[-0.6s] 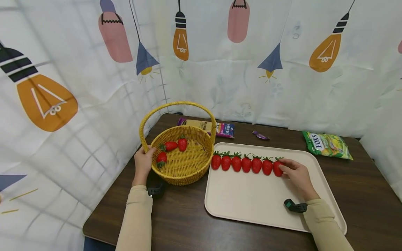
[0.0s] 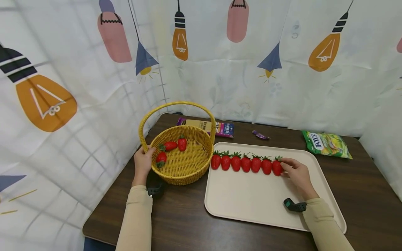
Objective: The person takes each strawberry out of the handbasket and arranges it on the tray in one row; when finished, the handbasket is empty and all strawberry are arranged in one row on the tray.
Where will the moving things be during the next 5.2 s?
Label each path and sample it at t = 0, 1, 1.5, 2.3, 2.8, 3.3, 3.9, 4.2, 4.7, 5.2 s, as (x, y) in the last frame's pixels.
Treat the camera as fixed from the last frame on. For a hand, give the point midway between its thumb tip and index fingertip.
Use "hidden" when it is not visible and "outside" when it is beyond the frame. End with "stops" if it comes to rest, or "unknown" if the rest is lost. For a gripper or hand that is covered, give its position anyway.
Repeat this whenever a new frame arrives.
right hand: (278, 162) (270, 153) (233, 151) (183, 153) (169, 153) (162, 153) (154, 153) (154, 156) (152, 162) (152, 162)

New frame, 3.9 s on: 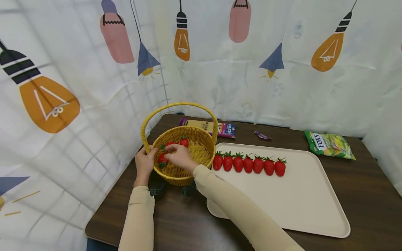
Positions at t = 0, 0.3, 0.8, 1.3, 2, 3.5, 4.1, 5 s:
red strawberry: (163, 160) (163, 160) (163, 160) (163, 160) (162, 161) (167, 167) (171, 161) (196, 156)
right hand: (157, 154) (156, 156) (154, 163) (154, 162) (151, 165) (158, 168) (160, 160) (185, 150)

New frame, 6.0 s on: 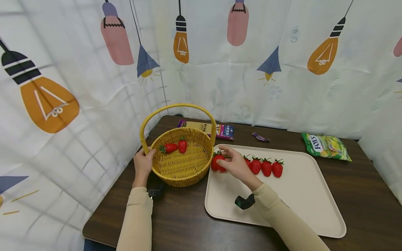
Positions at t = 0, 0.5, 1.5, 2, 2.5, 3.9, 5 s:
red strawberry: (220, 163) (242, 164) (282, 156) (291, 162) (293, 167) (288, 170) (288, 170)
right hand: (212, 154) (235, 154) (277, 151) (285, 158) (287, 163) (288, 165) (254, 153)

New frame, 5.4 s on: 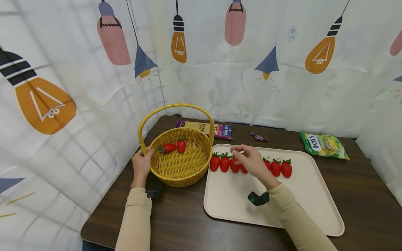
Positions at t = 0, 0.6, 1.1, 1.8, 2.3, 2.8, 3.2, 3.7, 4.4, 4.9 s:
red strawberry: (181, 146) (181, 146) (181, 146) (181, 146) (181, 146) (181, 146) (181, 146) (179, 151) (177, 155) (172, 155)
right hand: (227, 152) (199, 148) (185, 145) (170, 144) (170, 137) (178, 140) (173, 142) (170, 150) (166, 155) (161, 155)

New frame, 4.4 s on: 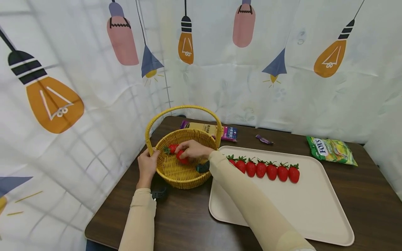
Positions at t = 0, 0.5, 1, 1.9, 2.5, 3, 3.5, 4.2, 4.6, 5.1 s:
red strawberry: (182, 156) (178, 156) (197, 163) (239, 168) (266, 174) (286, 176) (303, 175) (310, 178) (307, 177) (306, 177)
right hand: (171, 156) (166, 156) (187, 162) (230, 165) (260, 172) (282, 173) (300, 171) (306, 173) stops

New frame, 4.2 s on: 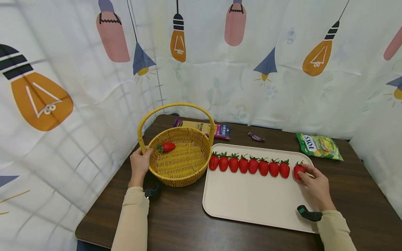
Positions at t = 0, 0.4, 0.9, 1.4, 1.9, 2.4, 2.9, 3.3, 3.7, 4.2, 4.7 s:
right hand: (296, 168) (295, 169) (295, 169) (298, 170) (293, 162) (252, 151) (219, 147) (199, 146) (185, 142) (170, 145) (167, 139)

